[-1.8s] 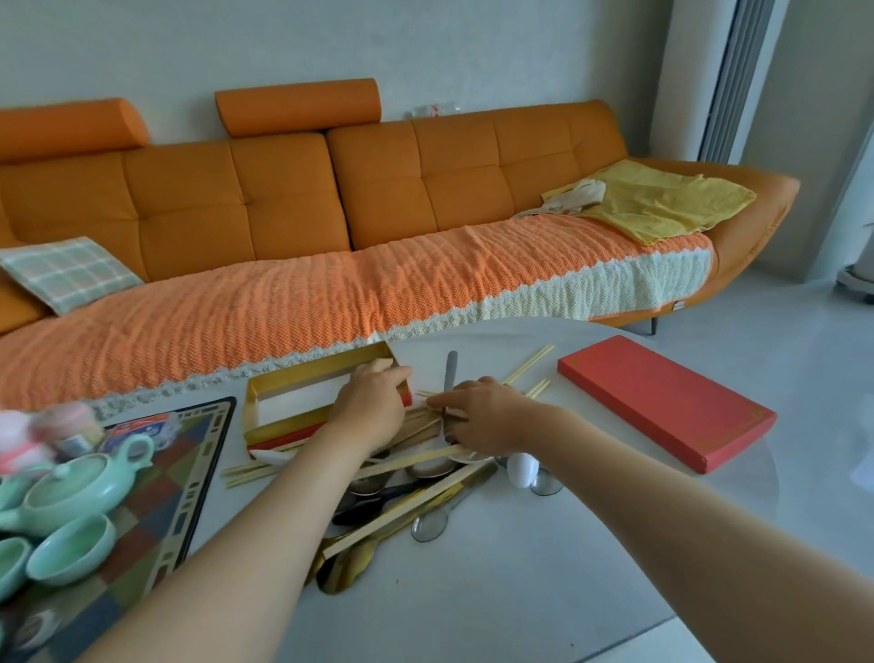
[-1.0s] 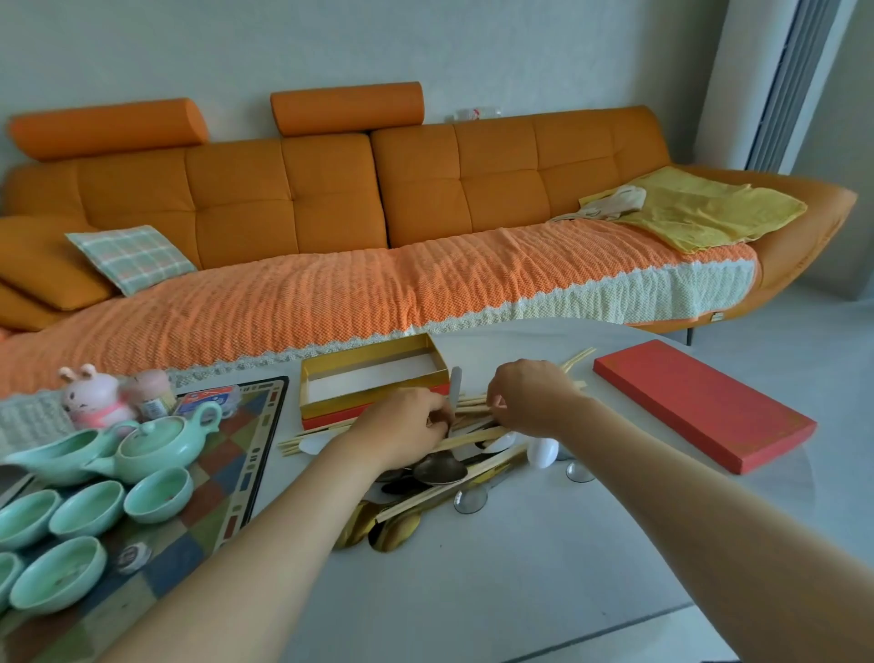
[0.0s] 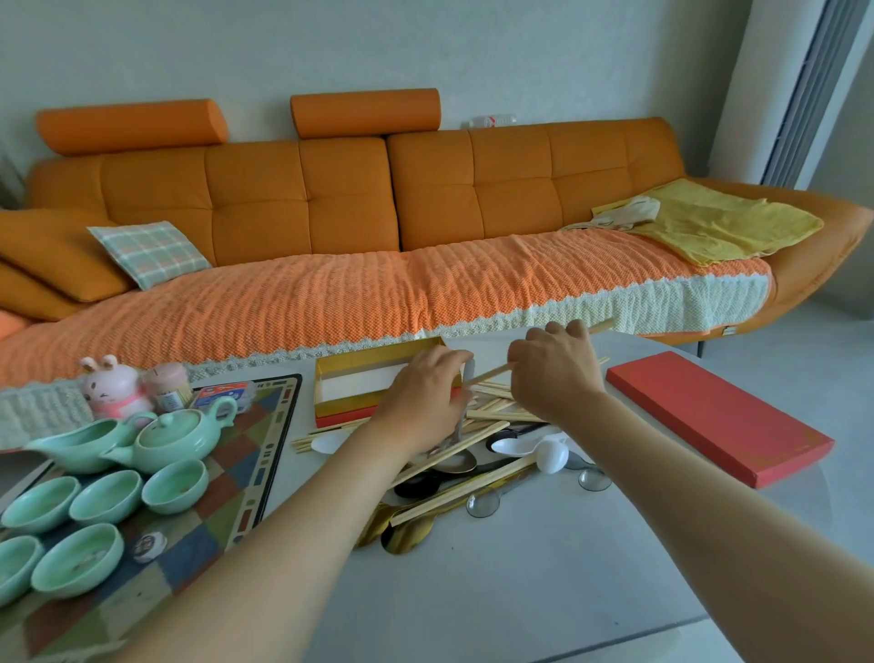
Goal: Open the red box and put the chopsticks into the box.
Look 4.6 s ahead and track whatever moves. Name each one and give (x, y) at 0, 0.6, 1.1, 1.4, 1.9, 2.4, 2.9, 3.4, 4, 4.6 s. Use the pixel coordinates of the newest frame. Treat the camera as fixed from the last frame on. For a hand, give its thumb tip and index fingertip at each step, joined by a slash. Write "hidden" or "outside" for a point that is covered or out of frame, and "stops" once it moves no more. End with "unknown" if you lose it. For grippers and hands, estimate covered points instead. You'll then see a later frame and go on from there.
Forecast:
light wooden chopsticks: (533, 357) (384, 364) (390, 394) hidden hidden hidden hidden hidden hidden hidden
light wooden chopsticks: hidden hidden hidden hidden (379, 435) (379, 431) (384, 369) (386, 402) hidden hidden
left hand: (471, 383)/(472, 349) (342, 374)/(352, 358) (366, 397)/(376, 375) (364, 406)/(369, 391) (353, 427)/(368, 426) (356, 443)/(369, 429) (344, 401)/(343, 369) (344, 417)/(371, 389) (427, 394)/(436, 362) (499, 385)/(511, 355)
right hand: (524, 359)/(515, 364) (436, 352)/(414, 352) (425, 383)/(408, 385) (425, 388)/(408, 397) (420, 409)/(403, 418) (418, 430)/(402, 429) (440, 354)/(432, 361) (418, 391)/(401, 398) (534, 394)/(515, 373) (545, 386)/(531, 389)

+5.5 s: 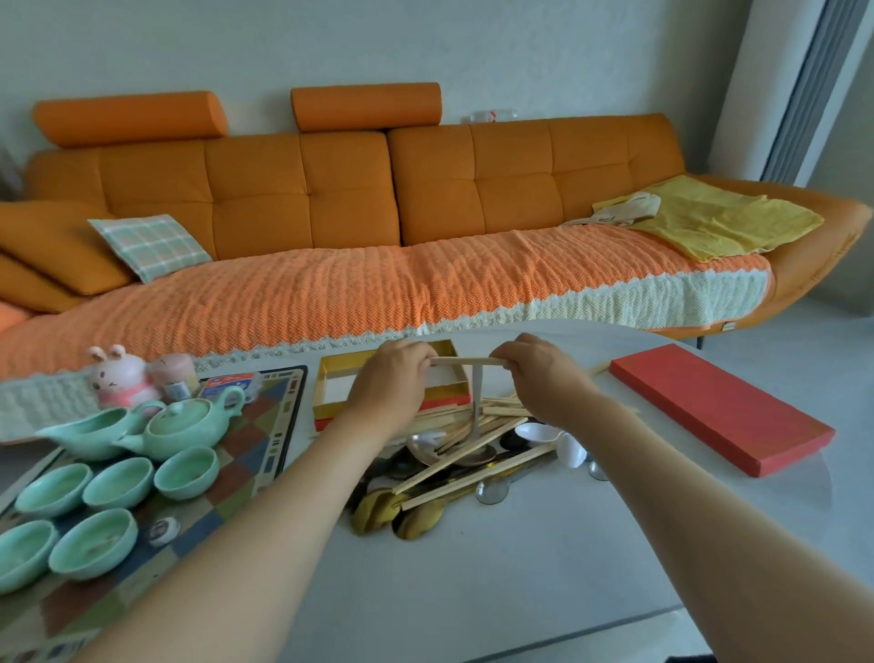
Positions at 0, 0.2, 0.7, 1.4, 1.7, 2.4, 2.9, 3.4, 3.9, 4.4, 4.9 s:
light wooden chopsticks: (471, 361) (405, 366) hidden hidden hidden hidden hidden hidden hidden hidden hidden
light wooden chopsticks: (562, 401) (562, 401) (562, 401) (543, 407) (557, 406) (488, 376) (379, 384) hidden hidden hidden hidden
light wooden chopsticks: hidden hidden hidden (390, 423) (390, 423) (390, 423) (390, 423) (390, 423) (390, 423) (388, 425) (387, 382)
left hand: (425, 354)/(433, 358) (361, 368)/(371, 360) (374, 402)/(373, 380) (512, 407)/(523, 391) (531, 414)/(543, 411) (461, 369)/(478, 365) (339, 399)/(350, 377) (361, 415)/(364, 385) (367, 437)/(375, 431) (360, 442)/(373, 435) (346, 381)/(353, 379)
right hand: (514, 359)/(493, 358) (464, 357)/(443, 359) (445, 376)/(415, 383) (570, 413)/(543, 398) (578, 407)/(546, 394) (516, 369)/(496, 373) (436, 370)/(405, 370) (403, 384)/(394, 385) (415, 424)/(398, 425) (418, 433)/(409, 434) (421, 371)/(411, 372)

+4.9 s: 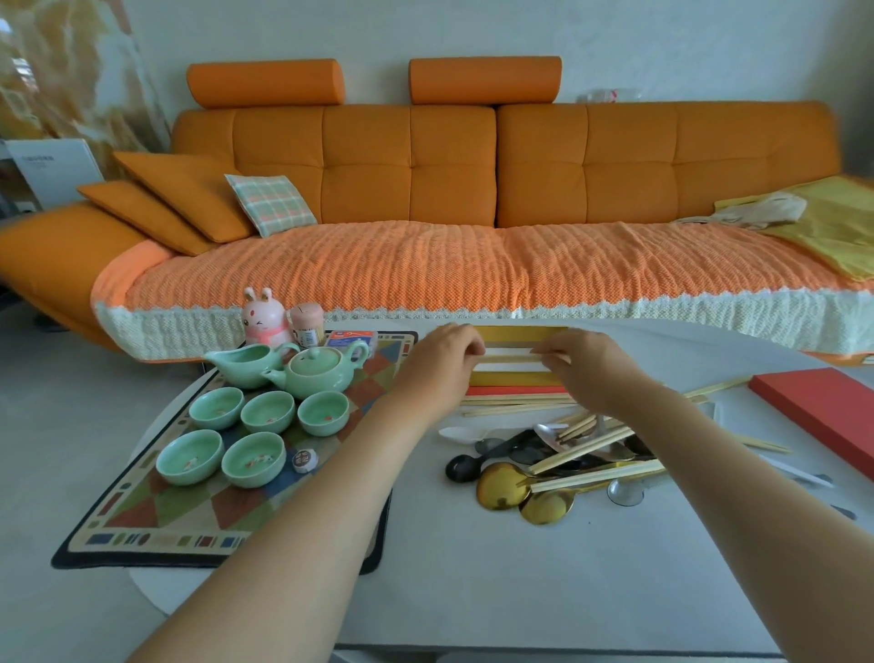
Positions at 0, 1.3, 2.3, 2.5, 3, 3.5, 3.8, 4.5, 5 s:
light wooden chopsticks: (516, 401) (524, 405) (511, 357) (518, 364) hidden hidden hidden hidden hidden
light wooden chopsticks: (516, 409) (516, 409) (516, 409) (516, 409) (516, 409) (516, 409) (518, 416) (514, 360) (514, 367)
left hand: (473, 351)/(480, 350) (502, 392)/(509, 393) (471, 361)/(483, 337) (480, 377)/(487, 348) (491, 391)/(498, 360) (498, 404)/(507, 403) (491, 407)/(496, 404) (483, 374)/(485, 348) (504, 386)/(502, 358)
right hand: (547, 353)/(533, 352) (551, 392)/(534, 400) (565, 353)/(543, 354) (572, 363)/(543, 356) (543, 374)/(522, 384) (558, 400)/(533, 405) (554, 408)/(528, 400) (566, 358)/(536, 356) (544, 363)/(524, 366)

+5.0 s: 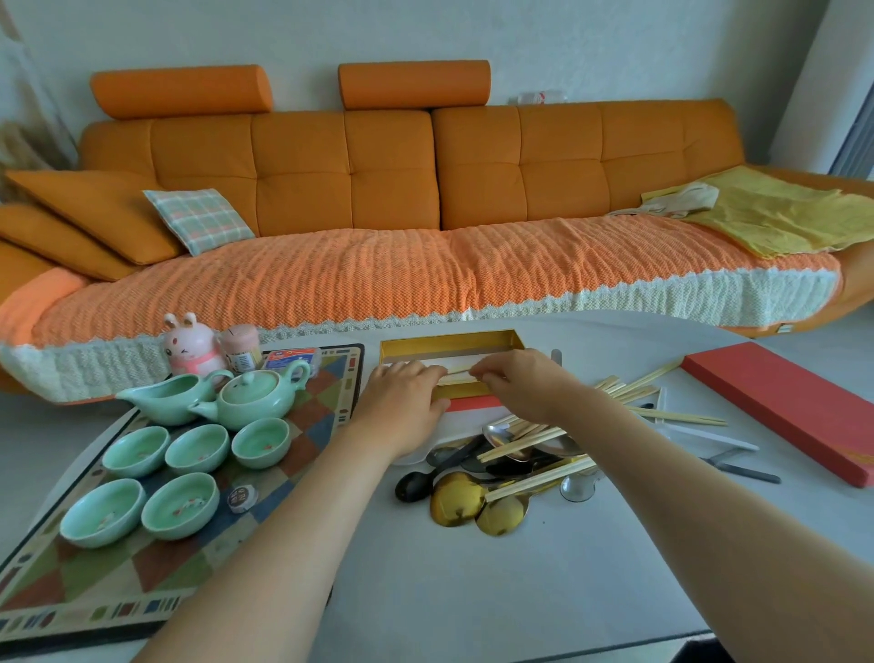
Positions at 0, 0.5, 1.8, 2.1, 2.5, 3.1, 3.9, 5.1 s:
light wooden chopsticks: (544, 437) (570, 433) (459, 368) (455, 371) hidden hidden hidden hidden
light wooden chopsticks: (669, 416) (669, 416) (669, 416) (669, 416) (669, 416) (590, 405) (518, 361) hidden
left hand: (451, 393)/(448, 364) (550, 440)/(531, 437) (441, 382)/(433, 382) (457, 389)/(438, 377) (473, 386)/(463, 354) (583, 415)/(580, 396) (491, 352)/(500, 352) (500, 381)/(501, 377)
right hand: (488, 366)/(471, 370) (584, 412)/(548, 416) (498, 350)/(481, 352) (480, 364)/(502, 397) (490, 366)/(480, 360) (617, 398)/(598, 393) (547, 363)/(532, 361) (543, 361)/(523, 371)

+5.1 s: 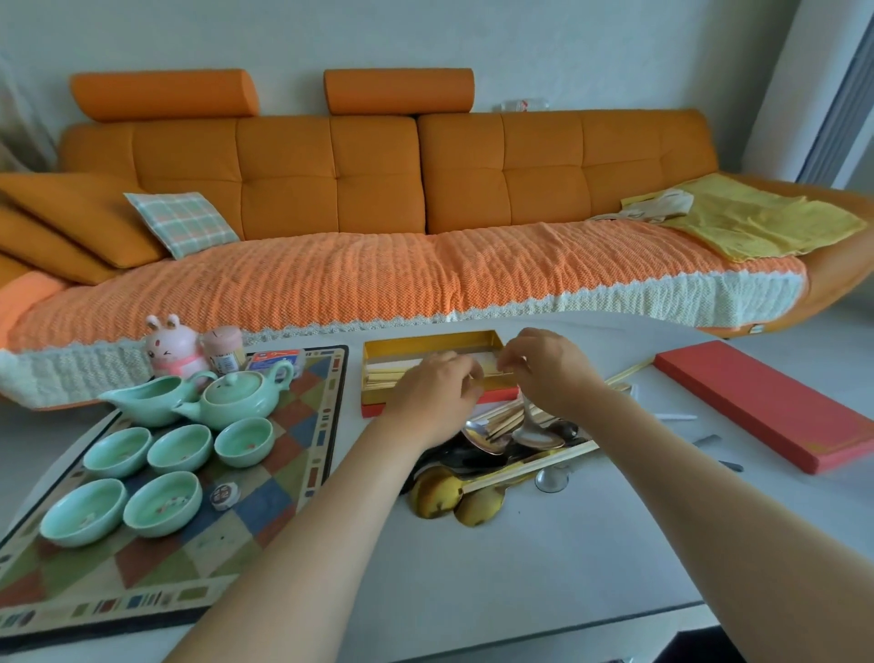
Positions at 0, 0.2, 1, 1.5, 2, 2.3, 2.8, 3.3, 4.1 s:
light wooden chopsticks: (512, 417) (516, 415) (520, 388) (453, 368) (440, 370) (443, 376) hidden hidden hidden
left hand: (478, 379)/(479, 375) (508, 402)/(509, 405) (494, 382)/(494, 383) (407, 369)/(410, 363) (427, 391)/(416, 369) (438, 399)/(431, 371) (486, 395)/(493, 393) (491, 418)/(492, 407) (501, 411)/(499, 400)
right hand: (519, 360)/(500, 370) (532, 392)/(507, 397) (555, 386)/(543, 358) (512, 357)/(487, 354) (481, 352)/(460, 353) (477, 375)/(458, 380) (536, 392)/(514, 395) (536, 402)/(521, 396) (522, 389)/(513, 393)

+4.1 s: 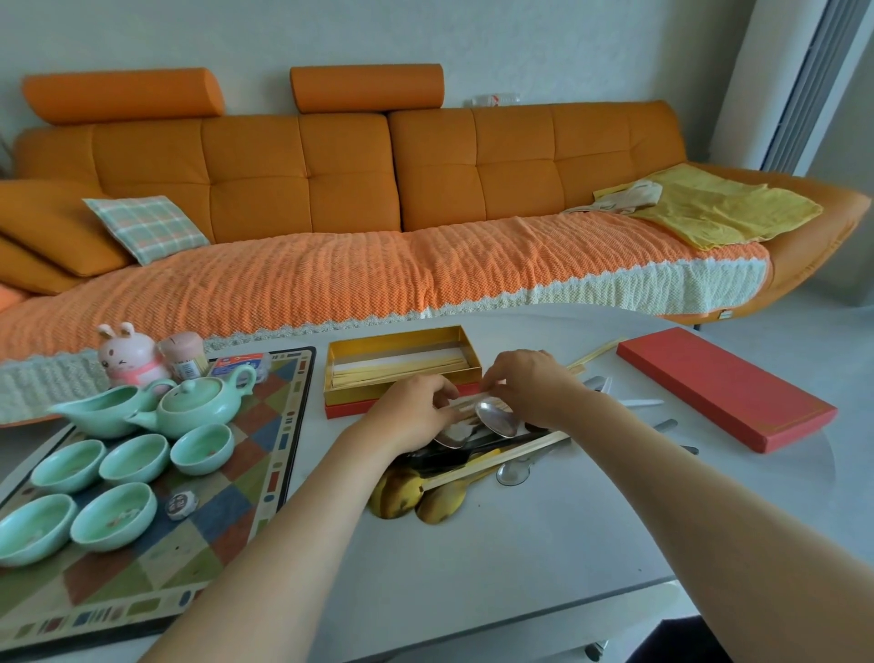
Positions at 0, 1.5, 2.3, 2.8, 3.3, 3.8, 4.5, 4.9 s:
light wooden chopsticks: (468, 399) (412, 371) hidden hidden hidden hidden hidden hidden
brown wooden chopsticks: hidden (442, 423) (471, 413) (442, 357) (412, 371) (409, 376) hidden hidden
light wooden chopsticks: hidden hidden hidden hidden hidden hidden (511, 402) (490, 392)
left hand: (465, 406)/(463, 395) (400, 382)/(397, 362) (460, 406)/(459, 411) (408, 354)/(418, 353) (381, 384)/(386, 370) (393, 393)/(394, 366) (482, 387)/(488, 385) (474, 391)/(484, 385)
right hand: (486, 383)/(478, 388) (451, 356)/(427, 361) (497, 391)/(489, 393) (493, 347)/(469, 346) (458, 349)/(433, 349) (442, 371)/(421, 368) (529, 394)/(509, 385) (505, 381)/(496, 380)

